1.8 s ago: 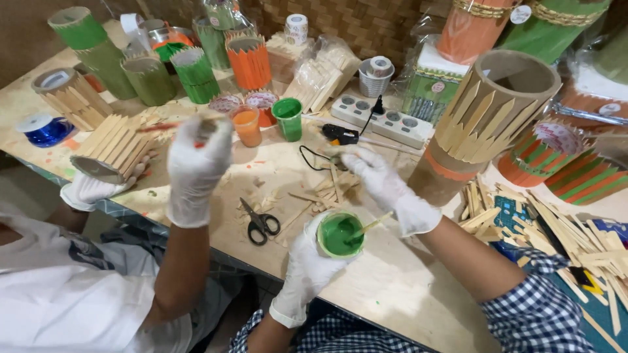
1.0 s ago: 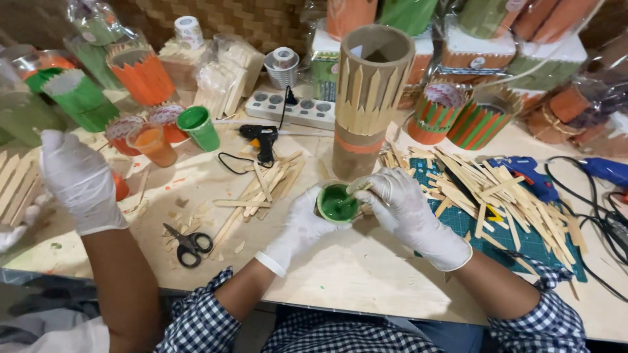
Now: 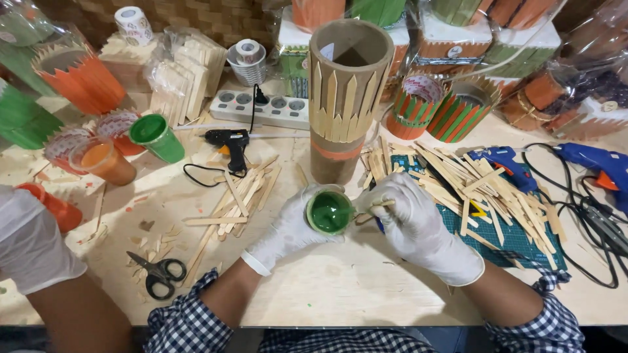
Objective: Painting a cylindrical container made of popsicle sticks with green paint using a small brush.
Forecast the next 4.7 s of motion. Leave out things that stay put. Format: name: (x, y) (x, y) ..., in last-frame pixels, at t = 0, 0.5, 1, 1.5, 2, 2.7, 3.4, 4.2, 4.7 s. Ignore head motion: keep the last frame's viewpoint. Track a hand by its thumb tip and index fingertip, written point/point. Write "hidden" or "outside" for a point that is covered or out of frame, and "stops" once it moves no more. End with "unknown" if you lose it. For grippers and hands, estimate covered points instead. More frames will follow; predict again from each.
thin green-stained paintbrush: (365, 208) (358, 217) (357, 220) (353, 221) (359, 225) (364, 222) (357, 211) stops
left hand: (346, 242)/(338, 189) (350, 240)/(340, 195) (354, 234)/(346, 199) (360, 234)/(348, 199) (348, 234)/(336, 197) (343, 234)/(332, 199) (347, 231)/(330, 186) (352, 232)/(335, 192) (351, 234)/(339, 194)
right hand: (369, 212)/(362, 212) (359, 222)/(358, 222) (358, 224)/(358, 222) (352, 230)/(354, 224) (356, 227)/(361, 226) (376, 226)/(370, 227) (369, 207)/(366, 214) (380, 218)/(369, 220) (365, 219)/(361, 212)

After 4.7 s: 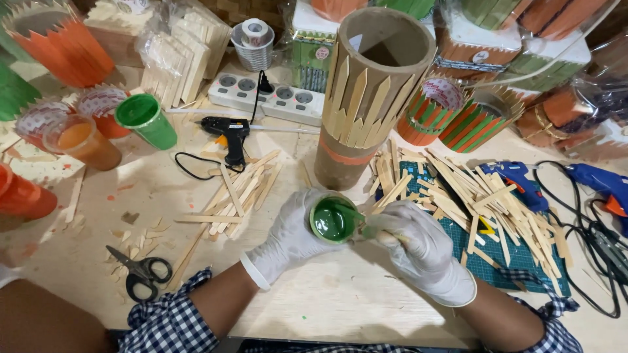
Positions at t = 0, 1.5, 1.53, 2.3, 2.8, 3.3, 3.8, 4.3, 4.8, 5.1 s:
small plastic cup of green paint: (334, 220) (331, 221) (331, 221) (334, 225) (337, 228) (343, 235) (345, 236) (342, 233) stops
thin green-stained paintbrush: (373, 230) (372, 239) (372, 239) (381, 243) (387, 244) (391, 233) (400, 229) (401, 243) (411, 239) (398, 238)
left hand: (356, 248)/(346, 203) (352, 246)/(346, 209) (352, 246)/(346, 209) (355, 250)/(350, 216) stops
right hand: (379, 238)/(374, 228) (406, 238)/(372, 243) (408, 237)/(373, 244) (404, 251)/(387, 249) (410, 258)/(393, 247) (397, 230)/(399, 233) (420, 228)/(429, 219) (420, 252)/(434, 250) (430, 250)/(426, 245) (411, 244)/(414, 228)

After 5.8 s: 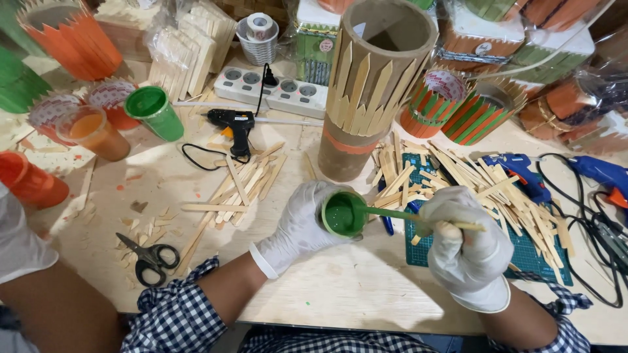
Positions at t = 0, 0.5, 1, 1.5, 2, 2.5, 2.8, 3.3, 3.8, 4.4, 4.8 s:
small plastic cup of green paint: (343, 214) (336, 200) (321, 189) (319, 196) (327, 193) (332, 197) (336, 192) (339, 199) (342, 199) (342, 198) (341, 194)
thin green-stained paintbrush: (418, 218) (413, 179) (412, 183) (429, 188) (433, 196) (416, 183) (416, 189) (414, 187) (395, 192) (408, 205) (438, 188)
left hand: (362, 238)/(355, 198) (361, 223)/(343, 181) (340, 208)/(314, 171) (339, 218)/(320, 178) (348, 214)/(326, 175) (355, 220)/(333, 178) (357, 220)/(338, 175) (362, 223)/(342, 179) (360, 224)/(341, 180) (359, 219)/(346, 177) (359, 216)/(346, 174)
right hand: (446, 223)/(447, 218) (453, 168)/(429, 174) (448, 181)/(428, 183) (468, 189)/(445, 192) (468, 191)/(446, 189) (449, 178)/(432, 177) (446, 182)/(429, 184) (447, 183)/(422, 183) (408, 192)/(398, 191) (426, 211)/(412, 203) (474, 192)/(465, 185)

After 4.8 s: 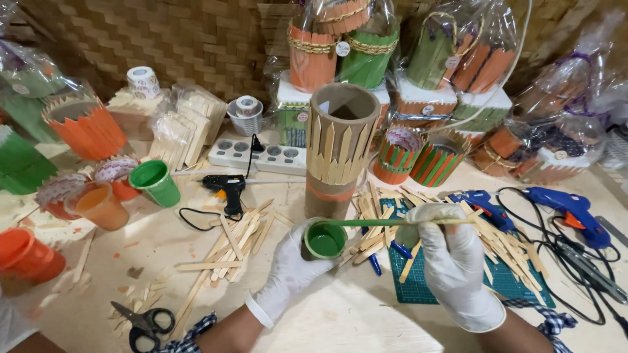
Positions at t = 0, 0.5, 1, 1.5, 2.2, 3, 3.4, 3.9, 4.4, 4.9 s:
thin green-stained paintbrush: (397, 223) (510, 226) (395, 214) (409, 204) (468, 194) (460, 196) (458, 200) (416, 211) (361, 215) (336, 223)
right hand: (426, 222)/(417, 218) (572, 254)/(549, 233) (413, 208)/(404, 206) (429, 201)/(431, 200) (507, 192)/(518, 194) (500, 193)/(515, 189) (484, 199)/(501, 202) (430, 214)/(453, 211) (367, 212)/(368, 206) (329, 207)/(332, 211)

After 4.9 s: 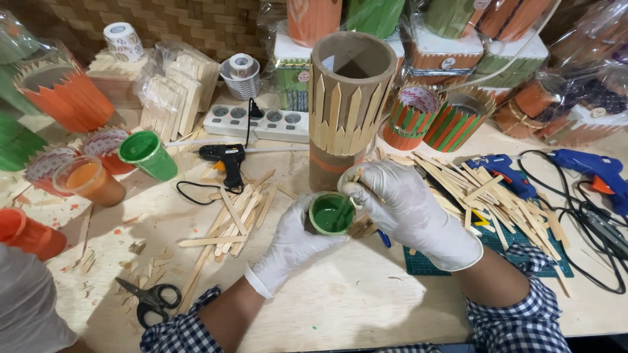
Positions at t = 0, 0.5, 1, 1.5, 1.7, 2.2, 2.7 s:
thin green-stained paintbrush: (347, 200) (380, 183) (359, 196) (354, 201) stops
left hand: (354, 234)/(337, 199) (355, 238)/(338, 198) (353, 238)/(335, 204) (343, 224)/(326, 204) (336, 212)/(322, 203) (326, 195)/(320, 201) (318, 196)/(323, 192)
right hand: (340, 183)/(343, 186) (394, 162)/(385, 169) (387, 182)/(380, 186) (383, 185)/(377, 188) (383, 184)/(375, 189) (436, 186)/(414, 193) outside

